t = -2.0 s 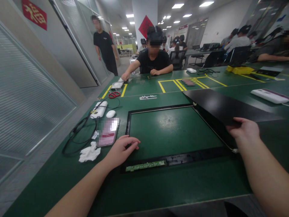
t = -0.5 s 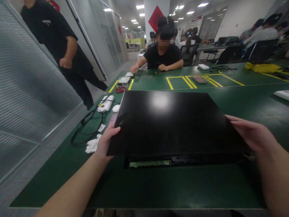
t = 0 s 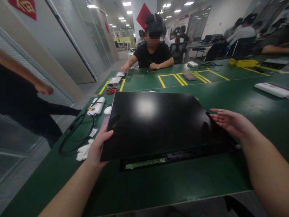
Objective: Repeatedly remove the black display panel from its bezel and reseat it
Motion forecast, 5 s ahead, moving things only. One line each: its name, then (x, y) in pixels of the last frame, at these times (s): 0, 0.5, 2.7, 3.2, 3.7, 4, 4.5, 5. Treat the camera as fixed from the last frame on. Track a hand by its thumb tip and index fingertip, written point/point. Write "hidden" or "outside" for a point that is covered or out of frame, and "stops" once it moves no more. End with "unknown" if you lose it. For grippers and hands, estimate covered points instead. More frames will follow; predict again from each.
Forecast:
black display panel: (160, 122) (160, 125) (167, 128) stops
left hand: (116, 129)/(120, 118) (121, 130)/(122, 121) (136, 136)/(135, 124) (134, 134)/(134, 125) (132, 133)/(133, 125) (133, 133)/(133, 126) (134, 133)/(134, 125) (135, 133)/(135, 124)

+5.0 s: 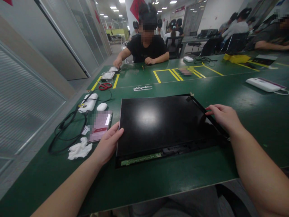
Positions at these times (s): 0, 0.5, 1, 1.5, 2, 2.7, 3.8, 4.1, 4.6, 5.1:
left hand: (129, 130)/(130, 120) (129, 129)/(130, 120) (127, 130)/(126, 121) (126, 129)/(126, 121) (127, 132)/(127, 124) (126, 134)/(127, 128) stops

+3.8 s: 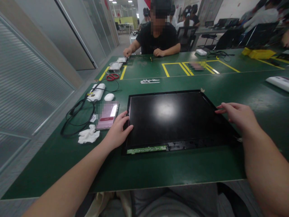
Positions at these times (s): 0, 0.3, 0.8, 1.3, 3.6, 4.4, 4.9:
black display panel: (172, 117) (172, 117) (172, 117) (172, 117) (170, 113) (168, 112) (168, 112)
left hand: (132, 125)/(133, 119) (132, 125)/(133, 119) (132, 125)/(133, 119) (132, 125)/(132, 119) (133, 126)/(133, 112) (132, 124)/(130, 111) (132, 124)/(131, 111)
right hand: (221, 105)/(216, 109) (220, 105)/(217, 109) (220, 105)/(217, 109) (220, 105)/(217, 109) (216, 111)/(221, 107) (214, 116)/(218, 107) (212, 115)/(217, 107)

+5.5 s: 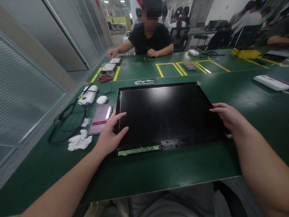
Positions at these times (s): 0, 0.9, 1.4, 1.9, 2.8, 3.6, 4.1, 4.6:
black display panel: (164, 113) (168, 118) (168, 120) (168, 121) (163, 120) (165, 119) (167, 116) (169, 113)
left hand: (127, 127)/(125, 114) (125, 125)/(121, 115) (124, 125)/(120, 117) (125, 125)/(118, 119) (126, 123)/(120, 114) (124, 124)/(124, 113) (125, 124)/(124, 112) (124, 127)/(122, 110)

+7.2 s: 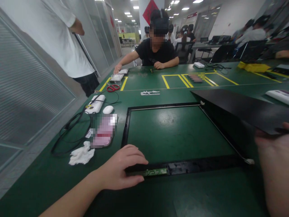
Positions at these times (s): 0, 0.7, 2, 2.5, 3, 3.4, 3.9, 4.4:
black display panel: hidden (238, 110) hidden (225, 103) (186, 124) (164, 127) (162, 128) (164, 129)
left hand: (143, 179)/(150, 166) (142, 187)/(155, 175) (143, 176)/(153, 166) (133, 139)/(136, 130) (118, 134)/(123, 126) (109, 132)/(112, 120) (115, 133)/(119, 121) (121, 134)/(124, 121)

